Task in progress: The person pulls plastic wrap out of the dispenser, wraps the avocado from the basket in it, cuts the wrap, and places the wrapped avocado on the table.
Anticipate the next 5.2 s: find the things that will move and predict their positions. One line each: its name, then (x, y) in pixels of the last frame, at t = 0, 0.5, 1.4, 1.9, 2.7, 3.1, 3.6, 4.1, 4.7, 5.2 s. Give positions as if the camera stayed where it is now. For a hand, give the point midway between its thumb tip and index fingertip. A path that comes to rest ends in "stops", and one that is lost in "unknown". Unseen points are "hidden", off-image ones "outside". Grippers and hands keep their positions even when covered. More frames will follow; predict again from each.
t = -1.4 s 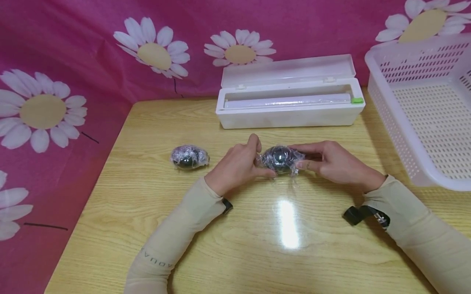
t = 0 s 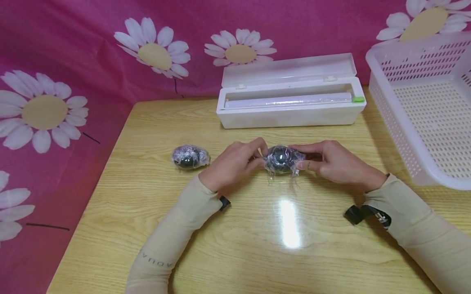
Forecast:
dark avocado in plastic wrap: (281, 159) (281, 159) (281, 159) (278, 157) (280, 154) (281, 151) stops
left hand: (268, 158) (275, 149) (274, 151) (272, 150) (281, 151) (280, 150) (283, 153) (285, 146) stops

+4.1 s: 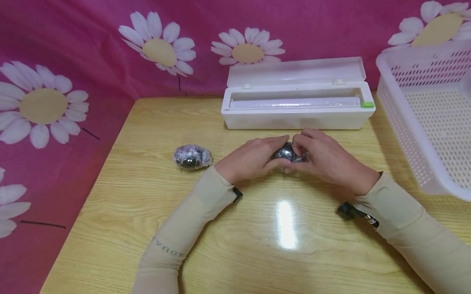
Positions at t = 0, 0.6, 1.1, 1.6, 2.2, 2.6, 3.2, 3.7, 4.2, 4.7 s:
left hand: (291, 149) (287, 152) (288, 150) (282, 152) (278, 155) (277, 157) (274, 155) (272, 151) (279, 159) (280, 159)
right hand: (293, 162) (297, 156) (300, 154) (302, 155) (310, 153) (299, 162) (303, 158) (303, 157) (301, 160) (295, 159)

